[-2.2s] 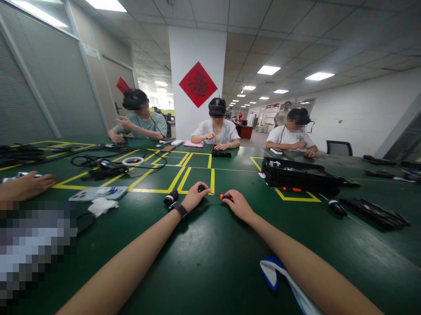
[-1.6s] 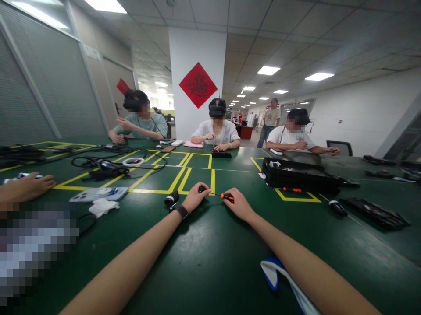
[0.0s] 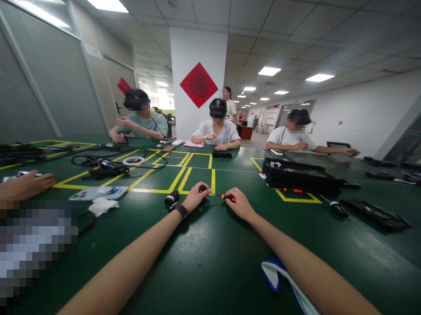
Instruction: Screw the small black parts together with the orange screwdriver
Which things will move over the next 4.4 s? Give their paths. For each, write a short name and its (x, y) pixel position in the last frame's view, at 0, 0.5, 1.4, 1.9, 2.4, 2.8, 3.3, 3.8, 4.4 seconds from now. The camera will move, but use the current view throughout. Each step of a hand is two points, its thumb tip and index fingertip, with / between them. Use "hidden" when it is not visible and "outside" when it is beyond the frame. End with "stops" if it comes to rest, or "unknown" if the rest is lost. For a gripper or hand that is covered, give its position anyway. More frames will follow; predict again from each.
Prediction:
orange and black screwdriver: (226, 197) (227, 198) (227, 200) (227, 199) (227, 200) (226, 202) (229, 204) (233, 207) (233, 207)
small black rounded plastic part: (203, 188) (203, 189) (201, 188) (203, 190) (212, 194) (213, 190) (223, 194) (239, 185) (266, 200)
left hand: (210, 190)/(209, 189) (211, 190)/(210, 190) (207, 190)/(207, 186) (212, 193)/(210, 189) (208, 200)/(218, 195) (214, 196)/(218, 182) (225, 194)/(224, 189) (219, 205)/(218, 199) (220, 206)/(217, 207)
right hand: (228, 199)/(225, 198) (227, 201)/(227, 198) (228, 203)/(228, 200) (228, 204)/(227, 199) (229, 204)/(228, 200) (225, 203)/(224, 192) (222, 200)/(222, 185) (238, 190)/(240, 178) (261, 203)/(262, 192)

